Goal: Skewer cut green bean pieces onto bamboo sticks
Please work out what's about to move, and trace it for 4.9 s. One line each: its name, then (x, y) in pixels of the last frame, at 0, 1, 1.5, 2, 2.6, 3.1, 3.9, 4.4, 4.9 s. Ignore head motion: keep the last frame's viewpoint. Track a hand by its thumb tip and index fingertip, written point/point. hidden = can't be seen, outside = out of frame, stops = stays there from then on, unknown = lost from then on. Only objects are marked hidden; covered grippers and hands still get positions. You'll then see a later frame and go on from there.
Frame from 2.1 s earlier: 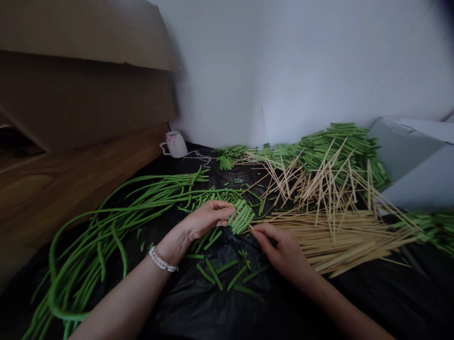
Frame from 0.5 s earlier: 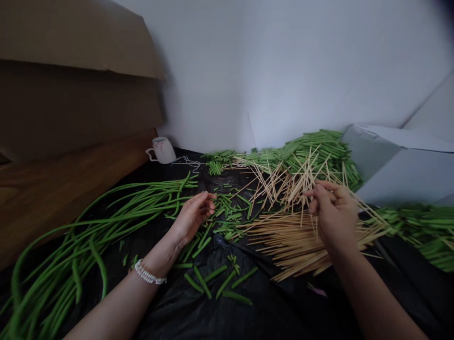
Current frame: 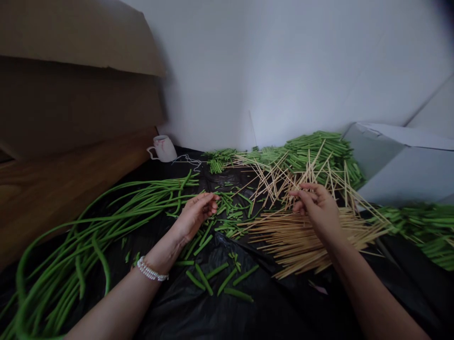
cut green bean piece: hidden hidden hidden hidden hidden hidden hidden (220, 210) (230, 215)
left hand: (216, 195)/(219, 199) (218, 198)/(220, 202) (218, 199)/(220, 202) (218, 199)/(220, 203) (219, 200)/(220, 203) (218, 200)/(220, 202) (212, 236)/(207, 232) (222, 204)/(221, 212) (230, 217)/(230, 216)
right hand: (298, 190)/(300, 187) (293, 215)/(291, 218) (291, 215)/(289, 217) (294, 214)/(292, 217) (293, 214)/(291, 215) (278, 215)/(278, 218) (263, 235)/(251, 221) (266, 233)/(247, 219) (266, 234)/(247, 220)

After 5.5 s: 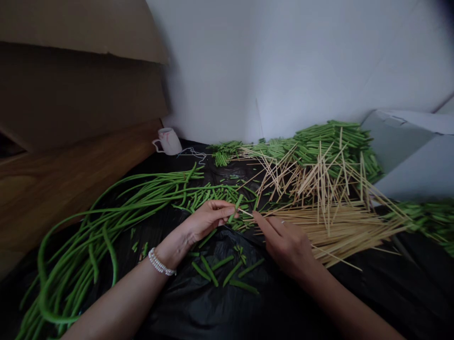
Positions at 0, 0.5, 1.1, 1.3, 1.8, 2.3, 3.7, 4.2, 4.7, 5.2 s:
thin bamboo stick: (264, 221) (262, 222) (259, 222) (256, 222) (260, 209) (257, 214) (255, 215) stops
cut green bean piece: (236, 209) (239, 209) (238, 207) (251, 213) (254, 203) (248, 207) (247, 209) (246, 208) (245, 210) (244, 212)
left hand: (238, 210)/(237, 211) (240, 210)/(241, 211) (241, 212)/(241, 212) (249, 220)/(250, 221) (217, 187)/(218, 190) (219, 207)/(216, 205) (225, 197)/(229, 194) (226, 197)/(229, 196) (226, 198)/(228, 196) (229, 203)/(229, 199)
right hand: (272, 229)/(255, 214) (268, 226)/(254, 215) (265, 228)/(254, 220) (259, 228)/(251, 224) (271, 221)/(260, 209) (267, 223)/(257, 212) (265, 225)/(256, 213) (266, 225)/(255, 213) (266, 227)/(254, 215) (267, 229)/(254, 217)

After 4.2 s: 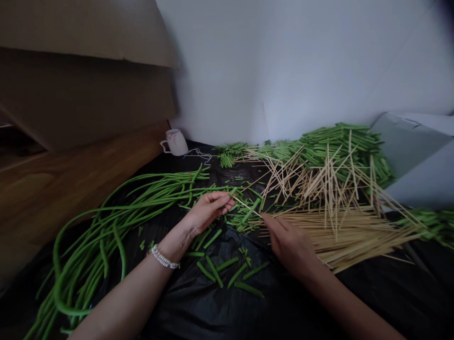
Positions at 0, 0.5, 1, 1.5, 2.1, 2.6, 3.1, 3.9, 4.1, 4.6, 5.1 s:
cut green bean piece: (231, 195) (231, 196) (233, 199) (233, 199) (240, 207) (244, 214) (252, 206) (249, 208) stops
left hand: (231, 198)/(234, 197) (232, 199)/(234, 197) (235, 203)/(234, 200) (234, 203)/(233, 203) (242, 210)/(241, 212) (245, 216)/(243, 217) (223, 190)/(222, 195) (222, 200)/(222, 201) (229, 197)/(229, 191) (232, 199)/(235, 197) (231, 199)/(234, 197)

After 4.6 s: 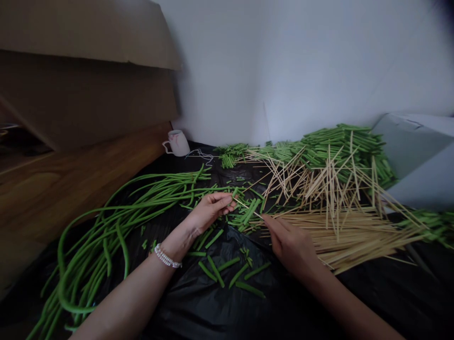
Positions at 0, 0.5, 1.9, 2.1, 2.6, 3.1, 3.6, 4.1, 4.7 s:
cut green bean piece: (233, 195) (232, 195) (234, 198) (235, 198) (235, 199) (236, 201) (242, 209) (250, 202) (247, 204)
left hand: (234, 199)/(236, 197) (233, 199)/(236, 198) (236, 202)/(235, 203) (237, 204)/(235, 204) (237, 205)/(236, 204) (240, 208)/(238, 208) (249, 219)/(248, 219) (220, 192)/(219, 197) (221, 202)/(220, 202)

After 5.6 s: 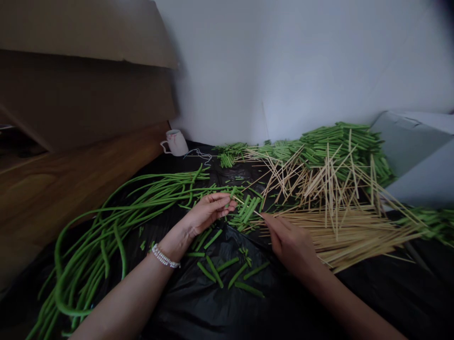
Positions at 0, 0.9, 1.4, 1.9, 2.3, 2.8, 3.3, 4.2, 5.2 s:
cut green bean piece: (231, 195) (231, 197) (232, 197) (233, 200) (235, 202) (233, 199) (233, 200) (236, 203) (239, 207)
left hand: (231, 200)/(233, 197) (232, 203)/(231, 200) (231, 201)/(231, 197) (233, 204)/(233, 200) (235, 207)/(234, 203) (233, 202)/(233, 202) (234, 206)/(233, 205) (237, 208)/(235, 208) (241, 211)/(240, 212)
right hand: (272, 227)/(261, 215) (272, 229)/(259, 218) (271, 229)/(259, 218) (269, 229)/(257, 224) (274, 228)/(261, 217) (267, 227)/(257, 223) stops

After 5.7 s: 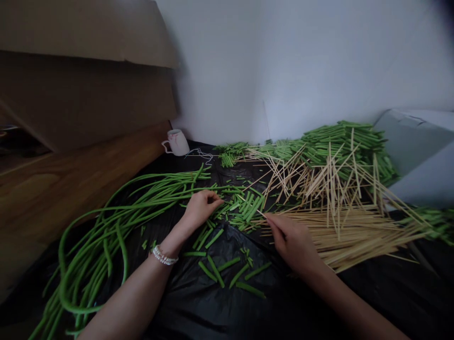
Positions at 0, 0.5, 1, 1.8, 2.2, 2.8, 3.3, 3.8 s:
thin bamboo stick: (264, 215) (263, 217) (260, 218) (258, 222) (259, 220) (259, 219) (258, 221) (257, 222)
cut green bean piece: (257, 210) (255, 212) (252, 213) (250, 217) stops
cut green bean piece: (253, 207) (251, 209) (249, 211) stops
cut green bean piece: (249, 204) (247, 206) (245, 208) stops
cut green bean piece: (245, 201) (243, 203) (242, 205) stops
left hand: (223, 201)/(220, 204) (223, 202)/(222, 204) (230, 201)/(230, 197) (235, 208)/(233, 203) (233, 203)/(232, 201) (235, 206)/(233, 204) (237, 208)/(236, 206) (239, 209)/(237, 208)
right hand: (271, 224)/(261, 216) (270, 225)/(261, 218) (269, 228)/(258, 220) (267, 231)/(255, 226) (268, 229)/(256, 224) (271, 230)/(258, 220) (267, 229)/(255, 228) (267, 229)/(255, 227)

